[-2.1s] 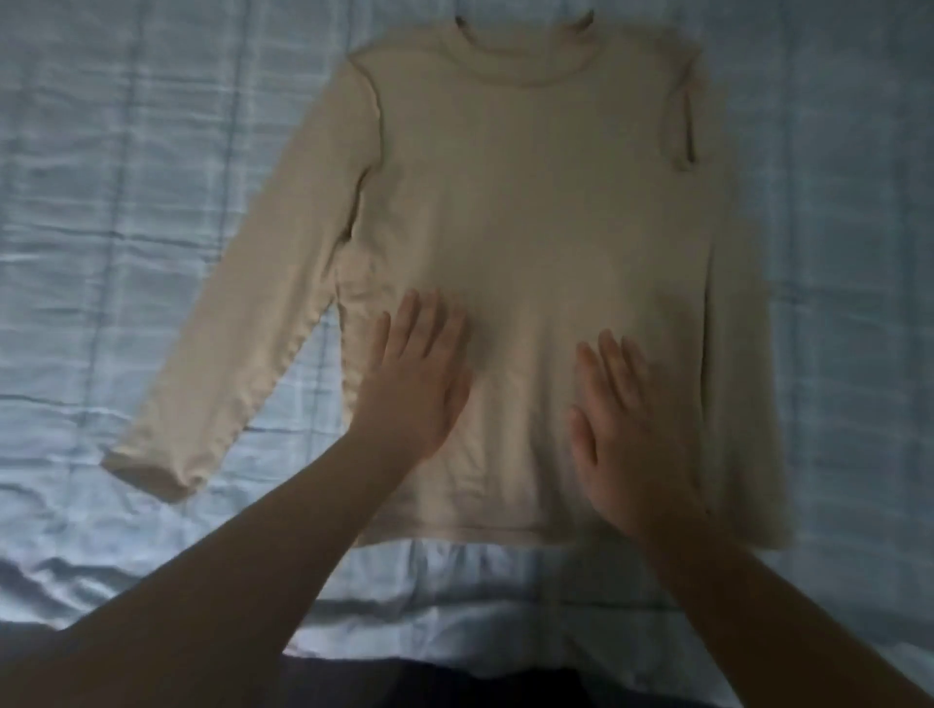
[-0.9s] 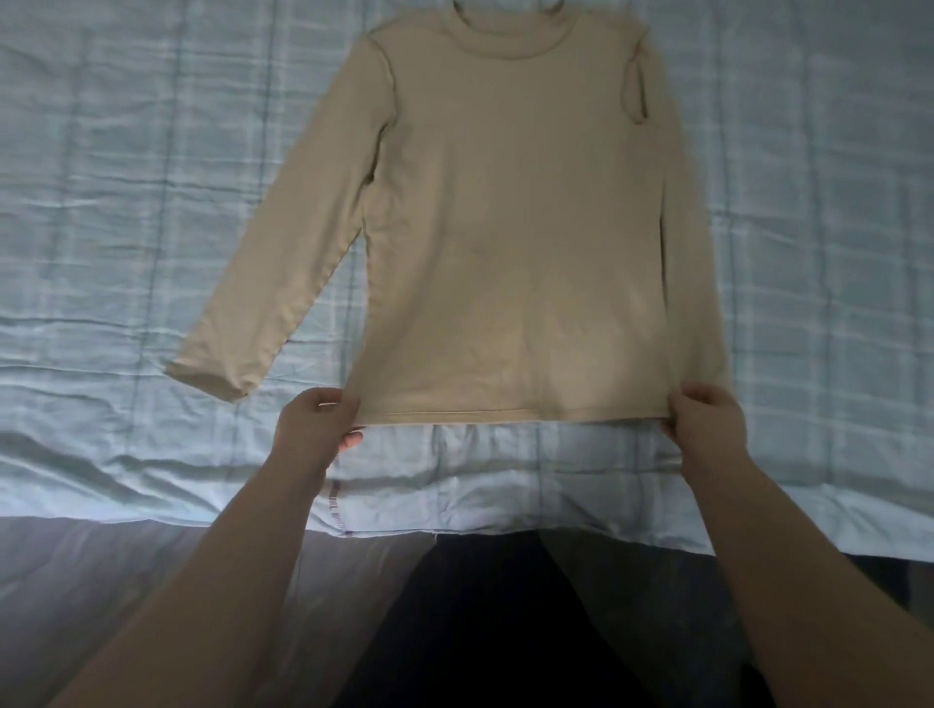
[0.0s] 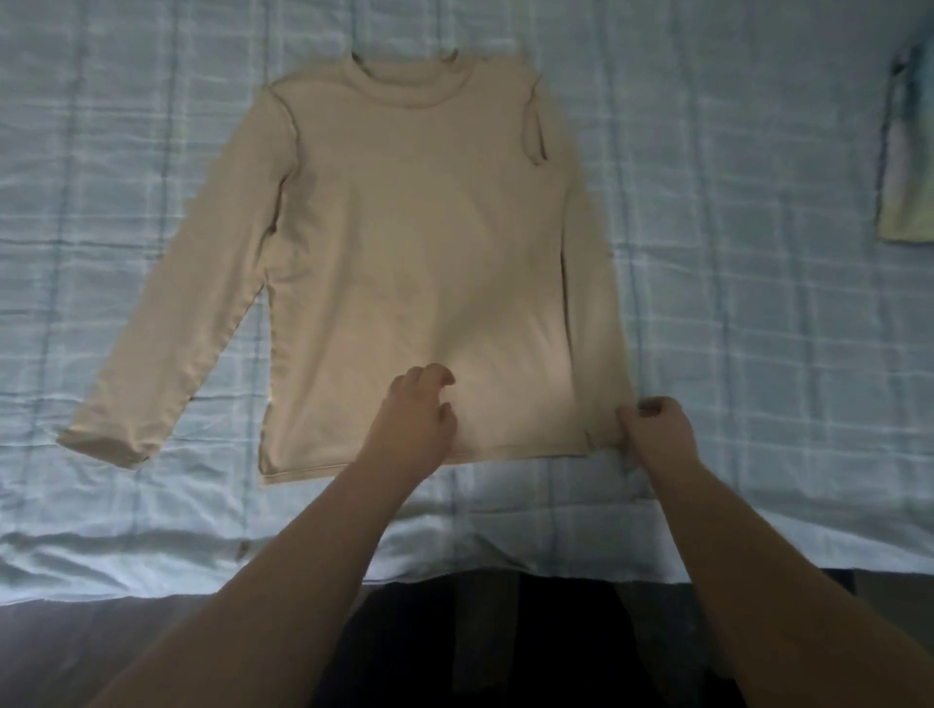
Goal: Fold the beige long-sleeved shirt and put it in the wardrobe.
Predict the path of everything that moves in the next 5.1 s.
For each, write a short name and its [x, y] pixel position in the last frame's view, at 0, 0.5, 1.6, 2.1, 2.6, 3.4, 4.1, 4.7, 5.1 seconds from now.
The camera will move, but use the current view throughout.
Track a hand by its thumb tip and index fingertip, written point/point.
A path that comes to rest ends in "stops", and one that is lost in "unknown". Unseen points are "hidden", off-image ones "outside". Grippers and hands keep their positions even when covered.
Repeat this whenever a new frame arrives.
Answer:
beige long-sleeved shirt: [419, 270] [486, 245] [522, 204] [565, 182] [592, 179] [586, 193] [441, 208] [387, 208] [380, 222]
left hand: [441, 405]/[449, 377] [703, 345]/[688, 348] [720, 216]/[720, 215] [730, 195]/[736, 191] [761, 216]/[757, 195] [791, 184]/[790, 206] [433, 99]/[444, 110] [273, 140]/[280, 160] [190, 191]/[193, 185]
right hand: [620, 406]/[640, 403] [753, 341]/[766, 343] [809, 272]/[797, 306] [842, 261]/[830, 260] [861, 252]/[858, 265] [839, 188]/[824, 196] [466, 147]/[476, 108] [317, 171]/[320, 144] [274, 180]/[268, 143]

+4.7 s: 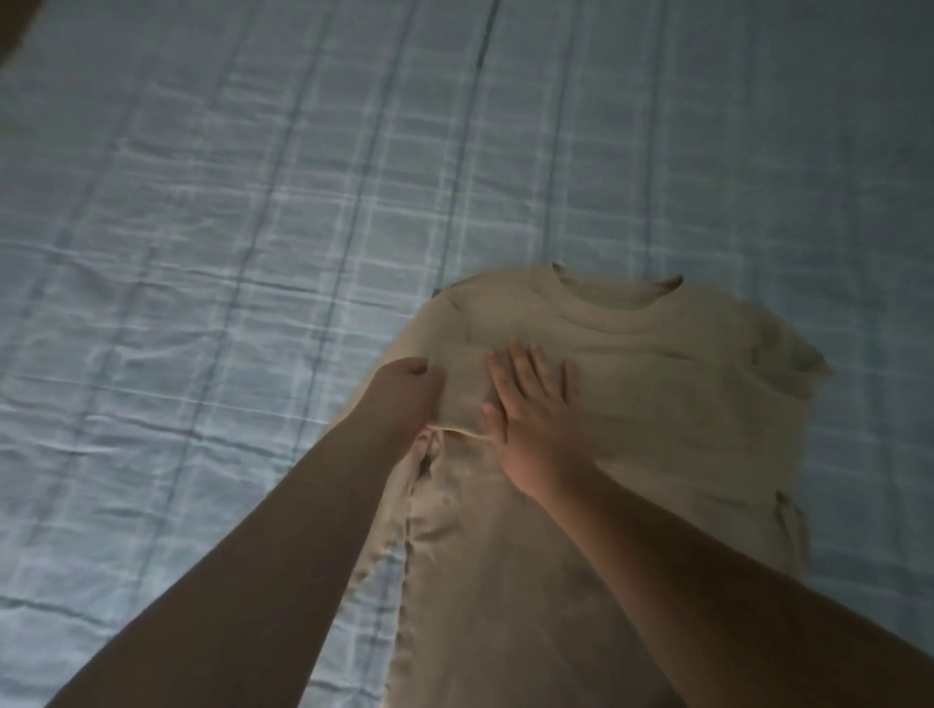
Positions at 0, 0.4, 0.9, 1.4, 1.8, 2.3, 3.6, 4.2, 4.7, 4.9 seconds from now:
beige long-sleeved shirt: [591, 504] [578, 522] [505, 532] [409, 591] [360, 571] [373, 560] [592, 491] [589, 521] [589, 521] [598, 530]
left hand: [453, 374]/[450, 380] [346, 420]/[351, 411] [183, 644]/[194, 612] [94, 702]/[101, 701] outside [15, 597]/[55, 577] [722, 423]/[701, 371] [744, 470]/[727, 409] outside/[484, 662] outside
right hand: [490, 403]/[496, 361] [446, 423]/[444, 372] [287, 583]/[266, 532] [252, 612]/[235, 550] [143, 570]/[151, 487] [134, 550]/[121, 535] [802, 374]/[800, 391] [823, 447]/[846, 425] outside outside

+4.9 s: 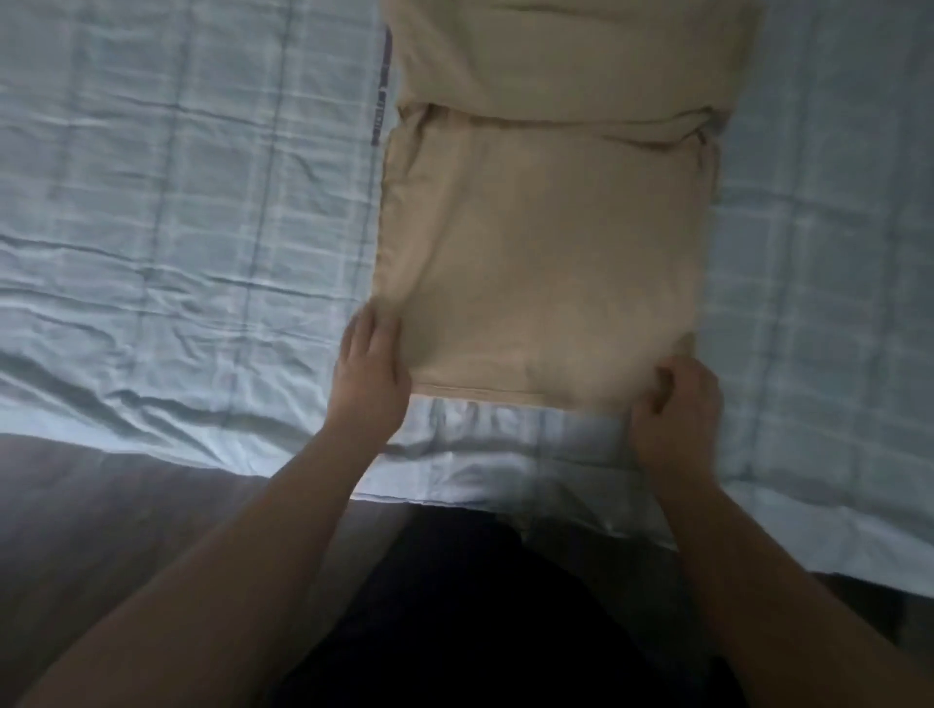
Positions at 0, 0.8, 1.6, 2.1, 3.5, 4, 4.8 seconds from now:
beige long-sleeved shirt: [547, 190] [559, 242] [565, 224] [562, 166] [559, 146] [559, 146] [586, 134]
left hand: [390, 366]/[390, 315] [361, 435]/[379, 430] [348, 286]/[360, 289] [372, 36]/[379, 28] [454, 184]/[441, 143] [574, 120]/[584, 101] [720, 8]/[731, 11]
right hand: [651, 398]/[661, 374] [737, 463]/[735, 448] [817, 312]/[786, 304] [790, 51]/[775, 69] [670, 183]/[692, 146] [733, 198]/[735, 191] [719, 197]/[731, 197]

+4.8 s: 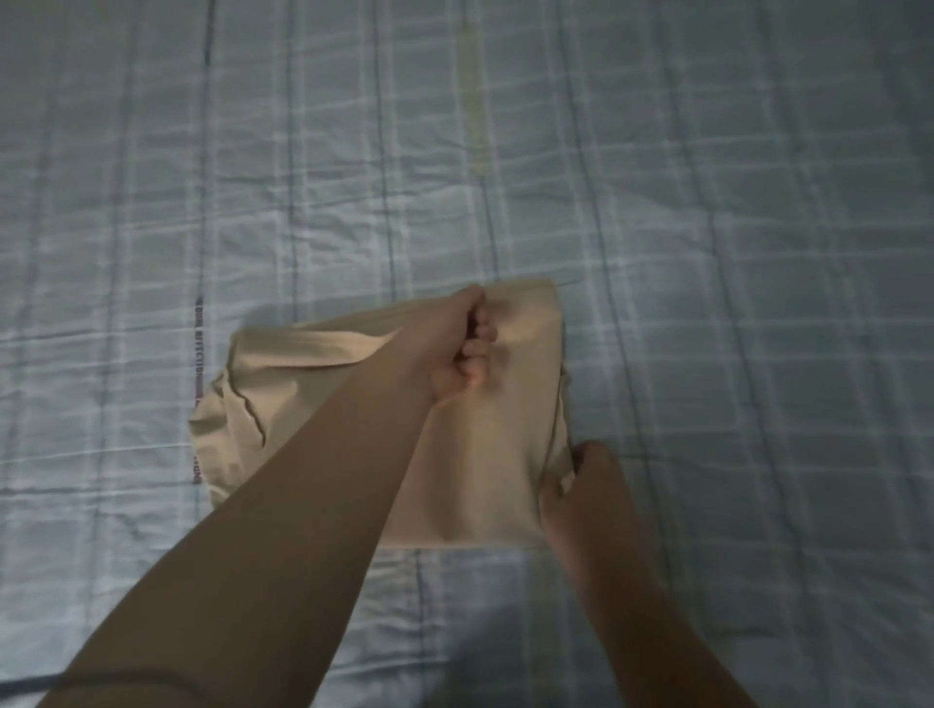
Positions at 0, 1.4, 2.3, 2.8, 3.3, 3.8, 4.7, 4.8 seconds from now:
beige long-sleeved shirt: [401, 423] [433, 425] [312, 426] [327, 441] [332, 435] stops
left hand: [483, 298]/[483, 316] [609, 336]/[586, 329] [250, 313]/[254, 304] [225, 373]/[230, 357] [287, 504]/[285, 445] [293, 506]/[277, 441] [275, 530]/[269, 457] [296, 575]/[288, 474]
right hand: [550, 472]/[565, 463] [590, 501]/[593, 483] [212, 535]/[255, 448] [171, 527]/[209, 473] [317, 490]/[336, 435] [335, 485]/[351, 426] [343, 493]/[342, 435] [344, 564]/[345, 479]

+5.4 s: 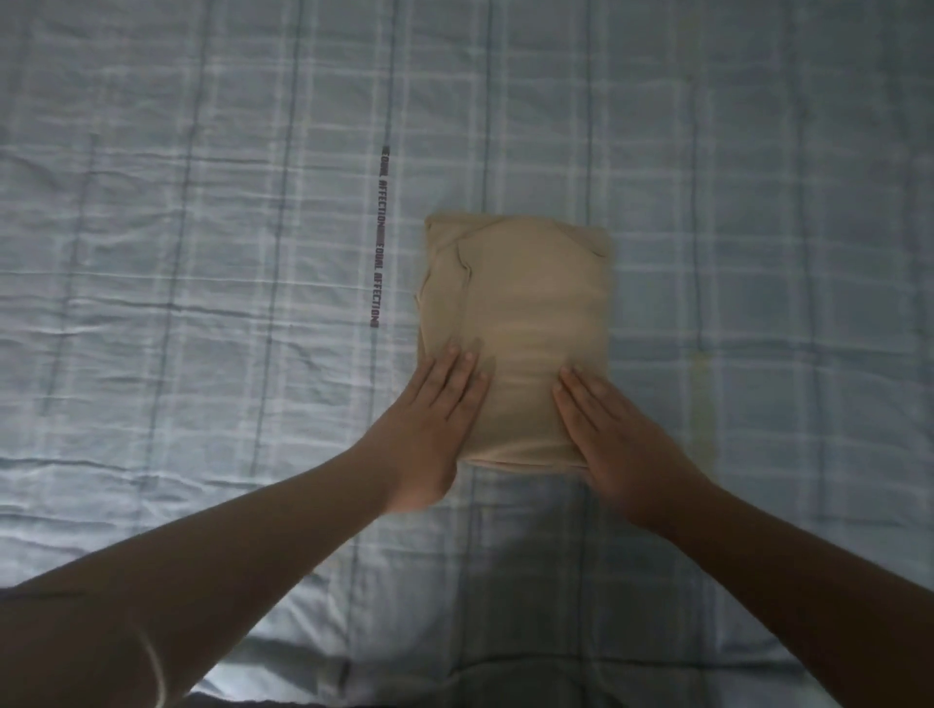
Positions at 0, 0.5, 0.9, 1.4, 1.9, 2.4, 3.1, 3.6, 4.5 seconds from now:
beige long-sleeved shirt: [514, 345] [528, 360] [531, 331] [534, 337] [527, 343] [481, 522] hidden hidden hidden
left hand: [444, 450]/[479, 369] [467, 348]/[472, 377] [465, 292]/[448, 317] [457, 297]/[426, 306] [466, 306]/[454, 328] unknown
right hand: [583, 455]/[564, 388] [620, 361]/[619, 384] [615, 278]/[613, 303] [626, 310]/[643, 321] [608, 307]/[603, 339] unknown

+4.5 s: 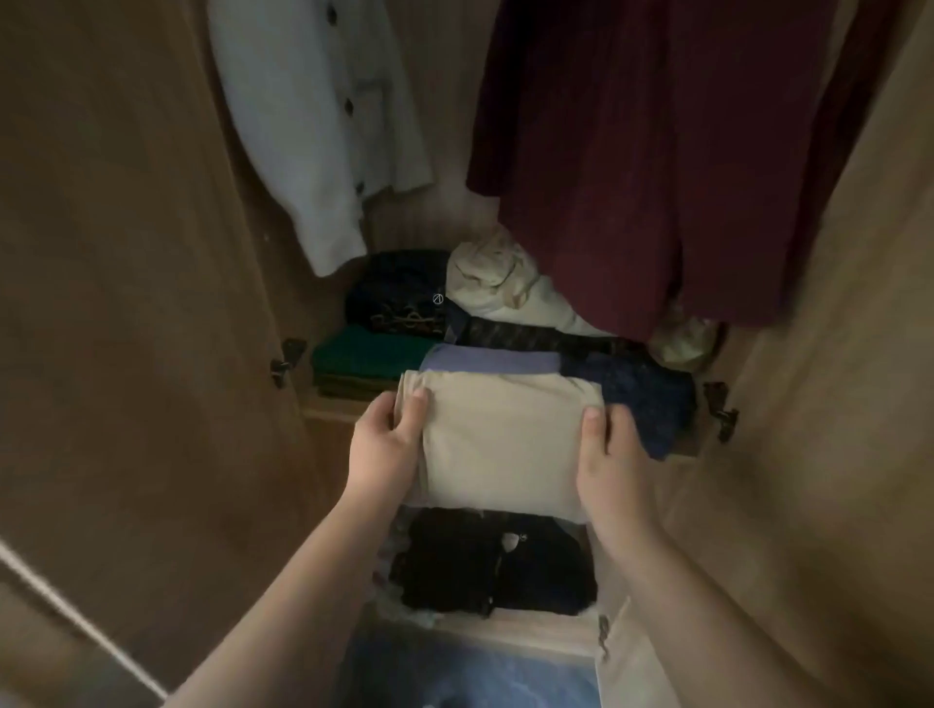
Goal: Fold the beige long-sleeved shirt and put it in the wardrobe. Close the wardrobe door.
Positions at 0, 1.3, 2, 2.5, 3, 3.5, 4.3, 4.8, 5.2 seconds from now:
beige long-sleeved shirt: [501, 442] [481, 351] [479, 360] stops
wooden wardrobe door: [817, 423] [817, 423] [817, 423] [817, 423] outside [782, 405] [639, 299] [524, 483] [524, 483]
left hand: [421, 388]/[421, 423] [486, 343]/[483, 329] [517, 352]/[515, 328] [800, 630]/[799, 557] [889, 702]/[875, 604] [599, 538]/[594, 483] [439, 396]/[443, 368] [390, 479]/[382, 441] [120, 646]/[119, 591]
right hand: [594, 404]/[586, 418] [495, 347]/[507, 334] [548, 358]/[566, 336] outside/[891, 655] outside [636, 640]/[696, 553] [487, 423]/[511, 358] [454, 490]/[460, 444] [261, 583]/[270, 519]

